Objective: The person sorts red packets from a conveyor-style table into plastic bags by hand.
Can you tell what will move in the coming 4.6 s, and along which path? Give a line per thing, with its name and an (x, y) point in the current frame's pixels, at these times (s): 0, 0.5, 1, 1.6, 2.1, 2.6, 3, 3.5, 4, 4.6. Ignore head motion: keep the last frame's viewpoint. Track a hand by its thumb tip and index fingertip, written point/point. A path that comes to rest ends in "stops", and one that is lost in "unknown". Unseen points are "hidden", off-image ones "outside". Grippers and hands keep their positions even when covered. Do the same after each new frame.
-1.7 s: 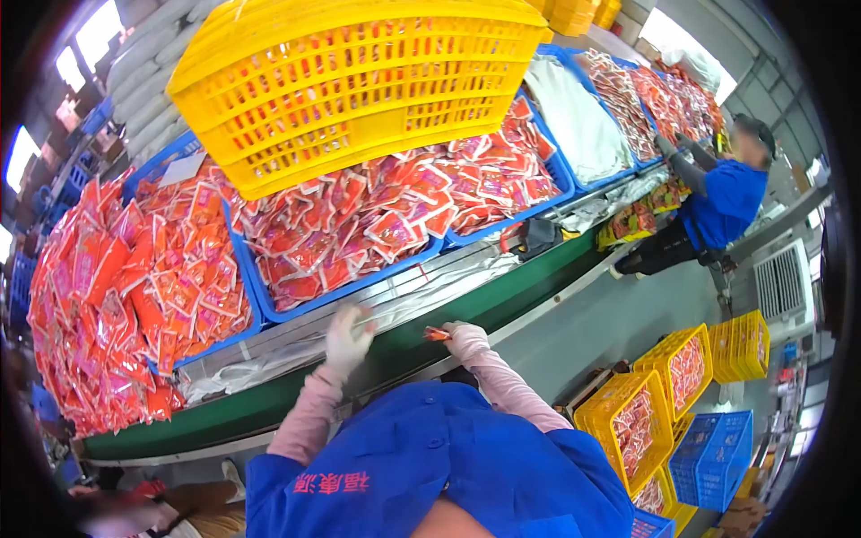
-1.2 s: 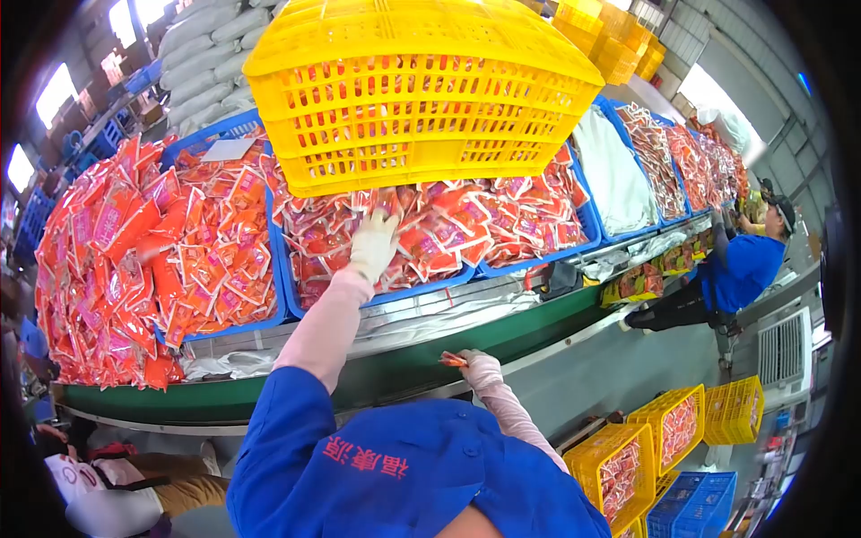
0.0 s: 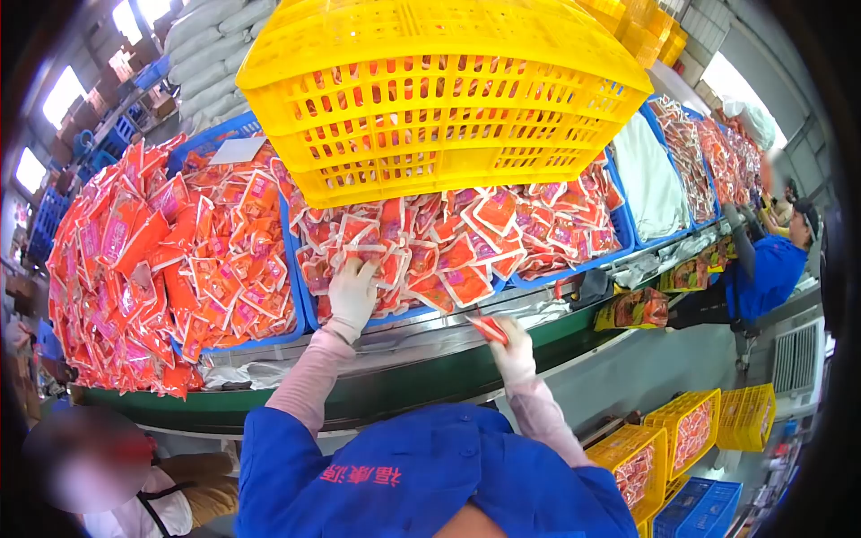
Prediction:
red sauce packets: (487, 328) (463, 266) (569, 346) (587, 342) hidden hidden hidden hidden hidden hidden
orange-red packet: hidden hidden hidden hidden hidden hidden (253, 265) (609, 344) (553, 331) hidden
red white-edged packet: hidden hidden hidden hidden hidden hidden (361, 221) (630, 328) (561, 325) hidden
yellow and red plastic bag: (632, 309) (632, 309) (632, 309) (609, 334) (557, 340) (354, 419) stops
yellow and red plastic bag: hidden hidden hidden (637, 302) (637, 302) (637, 302) (637, 302) (637, 302) (541, 330) (517, 359)
left hand: (372, 282)/(374, 267) (414, 254)/(403, 215) (427, 247)/(433, 232) (568, 354)/(566, 352) (530, 359)/(528, 361) (360, 320)/(357, 308) (257, 275)/(254, 274) (578, 374)/(587, 353) (565, 360)/(564, 360) (493, 367)/(497, 360)
right hand: (492, 337)/(488, 319) (459, 271)/(462, 258) (564, 356)/(568, 338) (598, 346)/(595, 340) (548, 366)/(549, 363) (480, 336)/(471, 329) (365, 239)/(366, 219) (619, 354)/(616, 341) (543, 352)/(542, 353) (514, 375)/(516, 368)

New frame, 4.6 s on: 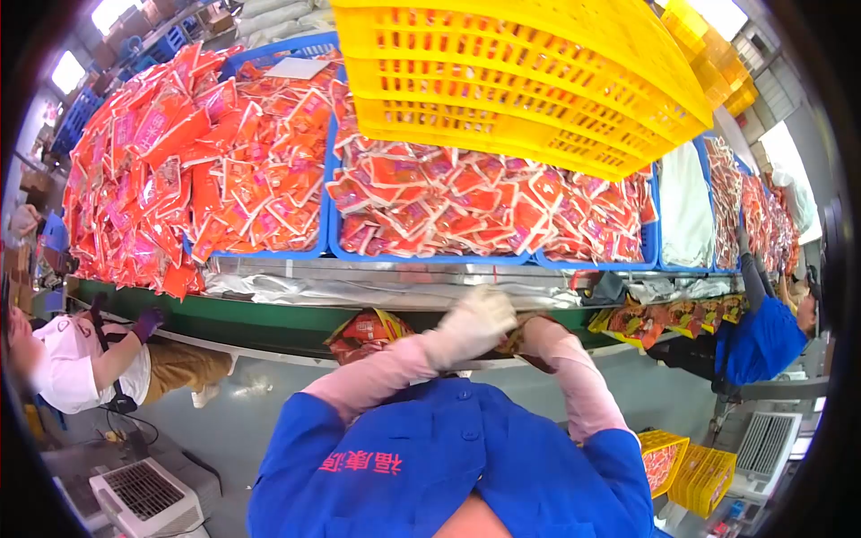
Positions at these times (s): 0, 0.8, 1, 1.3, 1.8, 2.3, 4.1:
orange-red packet: hidden (365, 163) (547, 307) (602, 325) hidden hidden hidden
red white-edged packet: hidden (464, 186) (563, 282) (609, 329) (541, 322) hidden hidden
yellow and red plastic bag: (518, 336) (483, 346) stops
yellow and red plastic bag: (630, 324) (630, 324) (630, 324) (574, 328) (545, 339) (455, 340) (455, 340)
yellow and red plastic bag: hidden hidden (683, 323) (683, 323) (683, 323) (683, 323) (527, 334)
left hand: (500, 332)/(506, 325) (363, 184)/(355, 179) (533, 331)/(537, 313) (575, 349)/(584, 341) (527, 349)/(524, 348) (369, 237)/(373, 230) (526, 357)/(522, 357)
right hand: (516, 346)/(519, 341) (465, 205)/(471, 182) (541, 312)/(544, 288) (615, 346)/(616, 328) (522, 344)/(520, 339) (466, 288)/(462, 287) (520, 333)/(517, 328)

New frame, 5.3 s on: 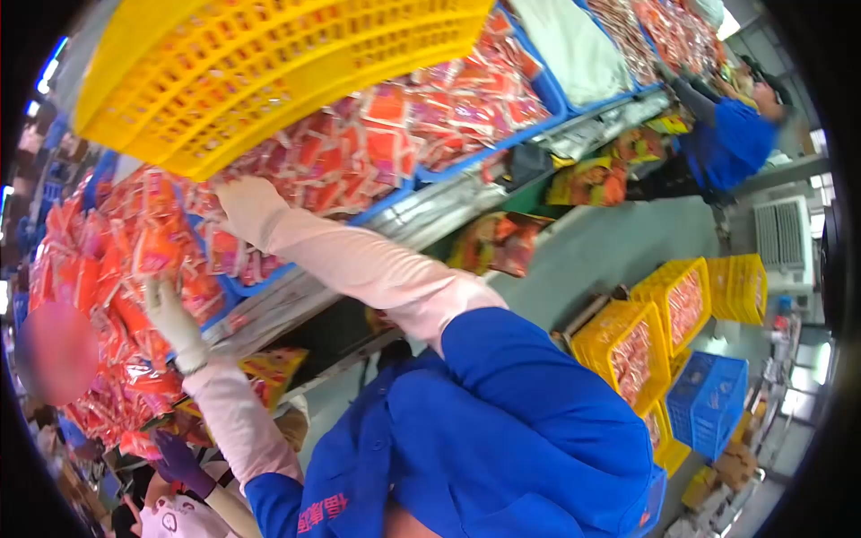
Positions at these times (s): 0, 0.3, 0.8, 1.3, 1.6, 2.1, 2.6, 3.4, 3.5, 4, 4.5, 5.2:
orange-red packet: (157, 253) (495, 286) hidden hidden hidden hidden hidden hidden hidden hidden hidden hidden
orange-red packet: hidden hidden hidden (159, 290) (173, 284) (547, 278) (464, 246) hidden hidden hidden hidden hidden
red white-edged packet: hidden hidden hidden hidden (216, 244) (583, 208) (476, 239) hidden hidden hidden hidden hidden
orange-red packet: hidden hidden hidden hidden hidden hidden hidden hidden (170, 273) (206, 245) (485, 237) hidden
yellow and red plastic bag: (498, 242) (498, 242) (451, 261) (356, 328) stops
yellow and red plastic bag: (589, 182) (589, 182) (589, 182) (589, 182) (589, 182) (589, 182) (491, 244) (364, 325) stops
yellow and red plastic bag: hidden hidden hidden hidden hidden (555, 200) (555, 200) (555, 200) (555, 200) (555, 200) (483, 269) (429, 269)
left hand: (166, 281)/(167, 270) (451, 287)/(458, 281) (435, 298)/(433, 298) (194, 291)/(182, 285) (190, 297)/(183, 291) (516, 283)/(524, 270) (465, 287)/(463, 286) (182, 283)/(173, 281) (186, 284)/(175, 281) (206, 263)/(209, 265) (484, 278)/(487, 267) (423, 314)/(421, 312)
right hand: (231, 215)/(232, 204) (508, 186)/(484, 166) (432, 300)/(429, 299) (263, 268)/(245, 242) (225, 251)/(221, 242) (578, 215)/(576, 204) (472, 283)/(473, 281) (287, 244)/(288, 227) (270, 234)/(272, 208) (273, 225)/(280, 220) (505, 250)/(497, 242) (414, 303)/(413, 295)

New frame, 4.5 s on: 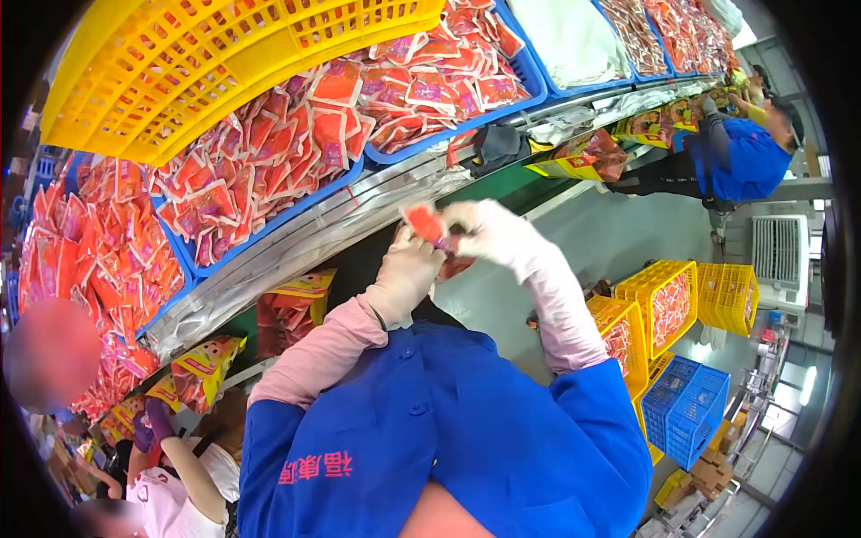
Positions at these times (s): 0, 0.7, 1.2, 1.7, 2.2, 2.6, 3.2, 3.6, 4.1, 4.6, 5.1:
orange-red packet: hidden hidden (143, 236) (349, 217) (464, 214) hidden hidden hidden hidden hidden hidden
red white-edged packet: hidden hidden (204, 171) (366, 238) (475, 209) hidden hidden hidden hidden hidden hidden
orange-red packet: hidden hidden hidden hidden hidden hidden hidden hidden (137, 250) (510, 219) (431, 222)
red white-edged packet: hidden hidden hidden hidden hidden hidden hidden hidden (245, 165) (528, 208) (440, 214)
yellow and red plastic bag: (449, 256) (383, 254) (276, 315) stops
yellow and red plastic bag: (581, 159) (581, 159) (581, 159) (581, 159) (475, 223) (435, 241) (371, 259) (314, 308) (272, 324) stops
yellow and red plastic bag: hidden hidden hidden (596, 147) (596, 147) (596, 147) (596, 147) (596, 147) (596, 147) (596, 147) (451, 231)
left hand: (431, 271)/(435, 259) (366, 303)/(366, 301) (161, 247)/(153, 244) (361, 254)/(351, 243) (458, 242)/(458, 240) (412, 267)/(413, 266) (362, 306)/(359, 310) (310, 323)/(308, 318) (145, 259)/(147, 258) (476, 264)/(487, 232) (426, 263)/(427, 262)
right hand: (448, 244)/(443, 234) (360, 291)/(362, 281) (213, 201)/(210, 182) (375, 237)/(367, 219) (482, 246)/(484, 240) (407, 249)/(411, 246) (371, 293)/(369, 294) (284, 248)/(276, 238) (254, 179)/(250, 155) (527, 232)/(535, 222) (446, 245)/(445, 243)

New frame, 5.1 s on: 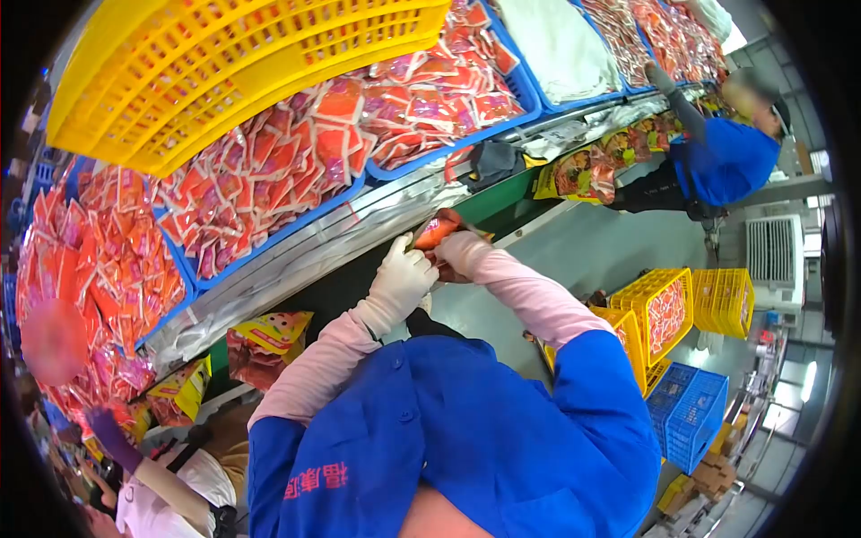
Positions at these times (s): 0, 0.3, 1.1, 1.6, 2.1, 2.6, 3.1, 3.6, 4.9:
orange-red packet: hidden hidden (126, 247) (363, 221) (477, 221) (406, 242) hidden hidden hidden
red white-edged packet: hidden hidden (215, 226) (374, 255) (488, 225) (426, 236) (389, 254) hidden hidden
yellow and red plastic bag: (451, 245) (408, 253) (317, 323) stops
yellow and red plastic bag: (576, 176) (576, 176) (576, 176) (576, 176) (509, 218) (424, 245) (360, 271) (177, 389) (177, 389)
yellow and red plastic bag: hidden hidden hidden (534, 205) (534, 205) (534, 205) (534, 205) (534, 205) (412, 270)
left hand: (426, 276)/(427, 275) (404, 293)/(401, 297) (143, 246)/(133, 245) (353, 271)/(349, 250) (458, 256)/(457, 256) (401, 284)/(400, 285) (356, 307)/(353, 310) (156, 250)/(146, 243) (386, 309)/(388, 305)
right hand: (445, 259)/(444, 258) (423, 275)/(427, 267) (224, 232)/(221, 214) (399, 249)/(384, 222) (509, 245)/(505, 238) (408, 273)/(406, 274) (375, 289)/(377, 288) (187, 259)/(179, 252) (409, 289)/(412, 286)

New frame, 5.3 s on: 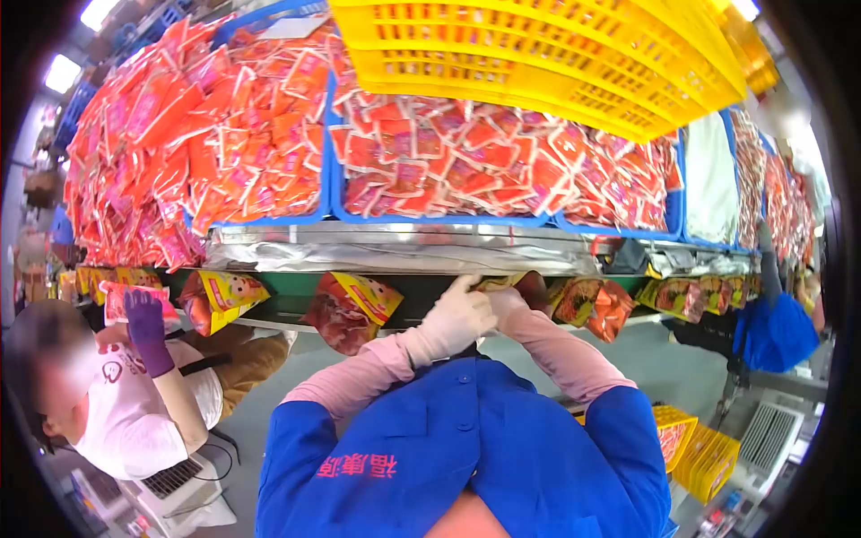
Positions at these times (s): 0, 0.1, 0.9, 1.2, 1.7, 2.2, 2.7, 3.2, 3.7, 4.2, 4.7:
orange-red packet: hidden hidden (310, 177) (525, 264) hidden hidden hidden hidden hidden hidden hidden
red white-edged packet: hidden hidden (375, 155) (539, 238) hidden hidden hidden hidden hidden hidden hidden
orange-red packet: hidden hidden hidden hidden hidden hidden (264, 158) (545, 298) hidden hidden hidden
red white-edged packet: hidden hidden hidden hidden hidden hidden (366, 183) (563, 282) hidden hidden hidden
yellow and red plastic bag: (515, 289) (512, 292) (289, 312) (289, 312) (289, 312) (289, 312) (289, 312) (289, 312) (289, 312) (289, 312) hidden
yellow and red plastic bag: (592, 305) (592, 305) (592, 305) (592, 305) (484, 296) (462, 296) (378, 316) stops
yellow and red plastic bag: hidden hidden (643, 304) (643, 304) (643, 304) (643, 304) (643, 304) (569, 304) (520, 303) (476, 293) (420, 315)
left hand: (485, 323)/(482, 323) (480, 327)/(478, 326) (299, 185)/(301, 185) (499, 272)/(519, 258) (471, 335)/(470, 335) (419, 322)/(418, 322) (291, 174)/(282, 169) (529, 328)/(538, 303) (496, 334)/(495, 335) (442, 329)/(442, 327) (294, 179)/(288, 174)
right hand: (478, 310)/(482, 312) (473, 305)/(477, 307) (390, 168)/(388, 160) (521, 283)/(519, 251) (483, 328)/(485, 328) (443, 321)/(445, 320) (382, 195)/(373, 184) (557, 303)/(559, 272) (470, 312)/(470, 314) (455, 323)/(454, 322) (374, 160)/(376, 152)

